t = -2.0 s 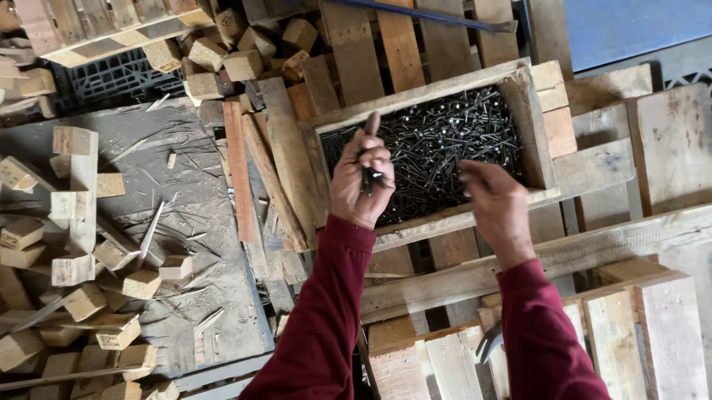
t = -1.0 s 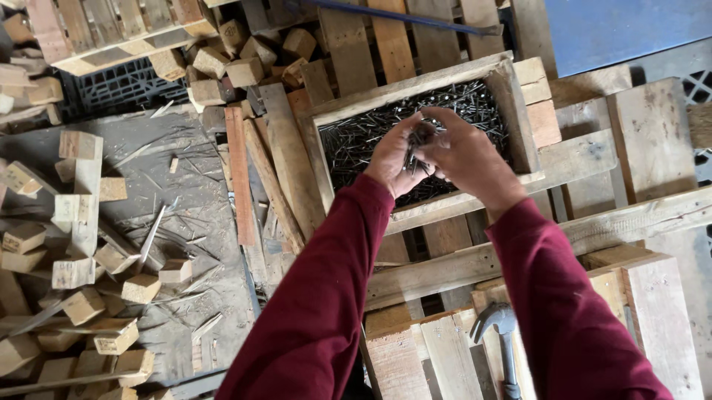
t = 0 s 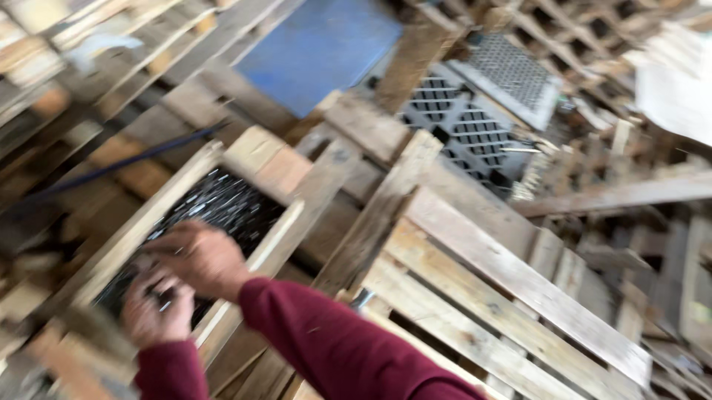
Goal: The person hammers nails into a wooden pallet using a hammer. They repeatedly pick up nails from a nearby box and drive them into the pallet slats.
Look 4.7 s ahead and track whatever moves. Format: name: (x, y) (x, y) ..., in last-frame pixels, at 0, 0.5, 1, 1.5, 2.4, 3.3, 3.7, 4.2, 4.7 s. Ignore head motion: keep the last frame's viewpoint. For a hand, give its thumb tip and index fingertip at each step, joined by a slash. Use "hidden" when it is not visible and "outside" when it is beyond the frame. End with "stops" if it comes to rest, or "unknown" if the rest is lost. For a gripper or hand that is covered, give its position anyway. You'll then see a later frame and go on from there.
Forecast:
claw hammer with black grip: (363, 300) (363, 300) (363, 300) (363, 300) (385, 351) outside outside outside outside
handful of dark nails: (159, 297) (234, 350) outside outside outside outside outside outside outside
left hand: (148, 247)/(136, 244) (155, 223)/(166, 218) (299, 363)/(299, 372) outside outside outside/(262, 399) outside outside outside
right hand: (132, 250)/(129, 234) (309, 347)/(303, 344) outside outside (398, 375)/(409, 363) outside outside outside outside

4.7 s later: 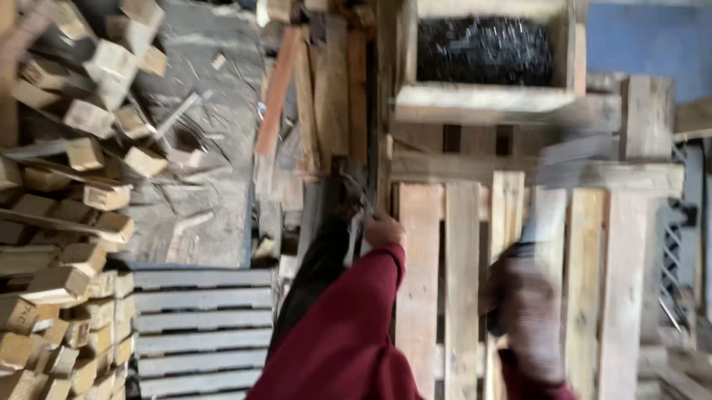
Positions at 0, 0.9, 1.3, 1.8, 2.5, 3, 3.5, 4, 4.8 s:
claw hammer with black grip: (530, 228) (443, 265) (437, 309) (430, 308) (437, 313) (442, 308) (429, 306) (424, 298) (448, 297)
handful of dark nails: (376, 220) (362, 210) (379, 219) (392, 228) (395, 217) (395, 208) (513, 64) (399, 166) (383, 226)
left hand: (371, 200)/(375, 210) (360, 195)/(374, 195) (384, 203)/(391, 199) (403, 218)/(400, 216) (400, 201)/(403, 211) (418, 207)/(421, 202) (544, 66)/(536, 70) (407, 145)/(416, 156) (393, 205)/(396, 214)
right hand: (506, 274)/(490, 275) (433, 288)/(430, 299) (420, 320)/(416, 336) (415, 320)/(408, 332) (421, 326)/(411, 340) (425, 323)/(416, 335) (415, 321)/(411, 332) (409, 320)/(408, 329) (427, 318)/(418, 325)

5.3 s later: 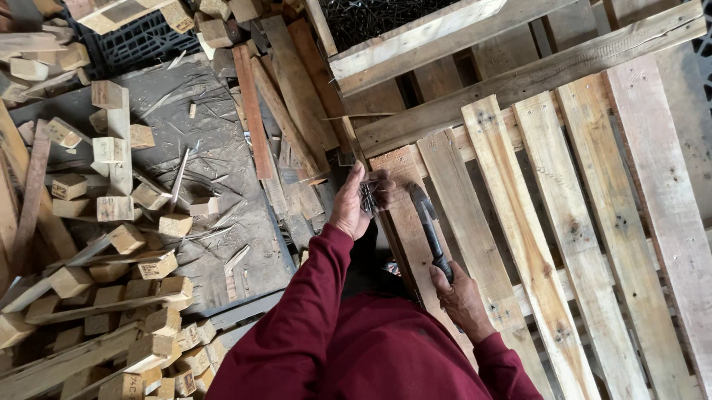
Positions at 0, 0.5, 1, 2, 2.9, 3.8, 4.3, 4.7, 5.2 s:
claw hammer with black grip: (436, 251) (439, 250) (440, 252) (440, 231) (441, 225) (495, 235) (420, 237) (536, 308) (592, 374)
handful of dark nails: (368, 197) (374, 200) (373, 196) (384, 182) (359, 190) (357, 192) (393, 174) (426, 158) (612, 280)
left hand: (364, 170)/(383, 176) (380, 187)/(390, 184) (380, 192)/(374, 195) (398, 168)/(398, 162) (354, 176)/(359, 182) (347, 176)/(357, 184) (366, 184)/(374, 184) (430, 143)/(441, 140) (628, 266)/(629, 271)
right hand: (432, 266)/(437, 280) (434, 266)/(439, 280) (436, 265)/(439, 277) (436, 250)/(439, 266) (445, 233)/(437, 241) (448, 229)/(451, 229) (423, 258)/(433, 262) (516, 326)/(500, 325) (576, 373)/(553, 366)

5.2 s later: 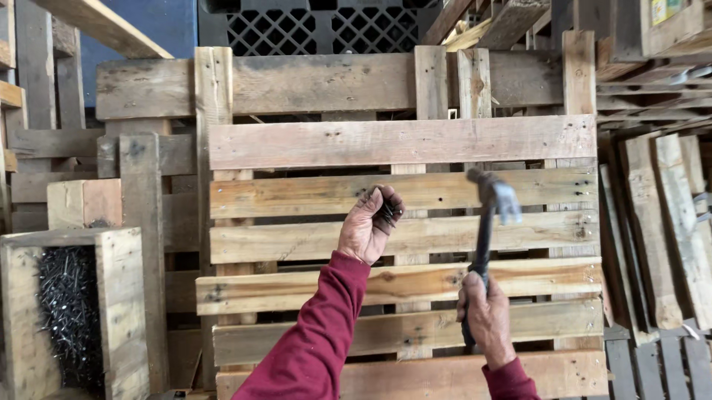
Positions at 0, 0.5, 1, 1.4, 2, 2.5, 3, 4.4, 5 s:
claw hammer with black grip: (482, 250) (468, 258) (461, 261) (461, 248) (567, 232) (684, 235) (540, 227) (644, 336) (445, 264)
handful of dark nails: (386, 210) (401, 205) (404, 185) (405, 185) (366, 159) (364, 158) (359, 153) (350, 188) (349, 181)
left hand: (376, 191)/(383, 189) (399, 182)/(402, 190) (425, 181)/(421, 174) (424, 186)/(422, 180) (374, 144)/(367, 149) (370, 149)/(369, 151) (364, 143)/(365, 144) (358, 179)/(352, 161) (357, 169)/(353, 163)
right hand: (471, 272)/(464, 280) (463, 280)/(460, 290) (456, 280)/(449, 291) (458, 274)/(455, 289) (549, 250)/(535, 260) (638, 242)/(612, 252) (513, 273)/(503, 275) (568, 333)/(538, 301) (440, 273)/(435, 277)

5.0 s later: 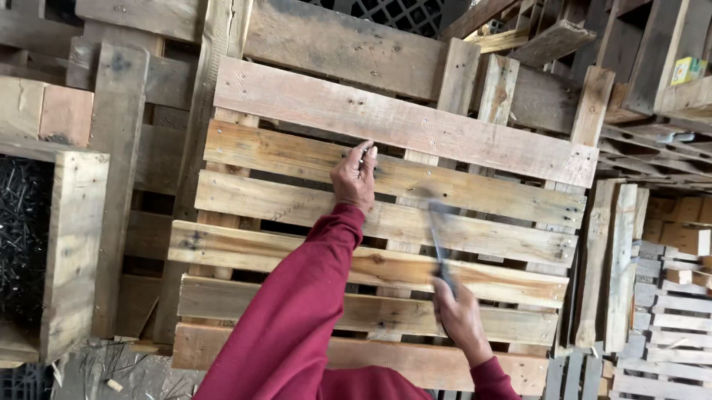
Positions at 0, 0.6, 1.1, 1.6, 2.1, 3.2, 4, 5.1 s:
claw hammer with black grip: (441, 261) (468, 238) (458, 257) (444, 306) (444, 303) outside (450, 298) (555, 397)
handful of dark nails: (363, 159) (358, 152) (356, 217) (393, 239) (391, 219) (365, 187) (373, 216) (359, 179)
left hand: (374, 149)/(371, 142) (368, 145)/(362, 136) (354, 195)/(352, 195) (403, 223)/(398, 224) (407, 214)/(405, 213) (373, 186)/(376, 184) (391, 220)/(390, 220) (366, 177)/(364, 179)
right hand: (435, 268)/(426, 271) (465, 270)/(450, 291) (454, 285)/(442, 296) (439, 329)/(428, 339) (438, 326)/(426, 327) outside/(559, 359) (438, 324)/(428, 333) (484, 368)/(458, 339)

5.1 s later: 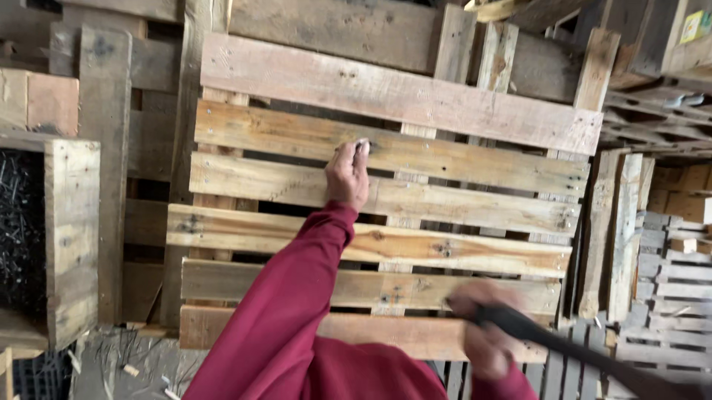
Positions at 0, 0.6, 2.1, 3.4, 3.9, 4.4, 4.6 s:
claw hammer with black grip: (567, 350) (435, 250) (465, 277) (447, 284) (460, 281) (456, 277) (487, 296)
handful of dark nails: (358, 150) (354, 151) (389, 204) (363, 200) (360, 196) (359, 188) (358, 208)
left hand: (365, 147)/(363, 150) (361, 144)/(356, 145) (407, 203)/(408, 201) (369, 192)/(369, 191) (365, 190)/(363, 181) (366, 185)/(362, 181) (357, 190)/(360, 192)
right hand: (493, 327)/(467, 302) (436, 262)/(432, 278) (456, 301)/(450, 307) (456, 305)/(451, 314) (464, 295)/(452, 312) (450, 308)/(440, 317) (458, 312)/(446, 310)

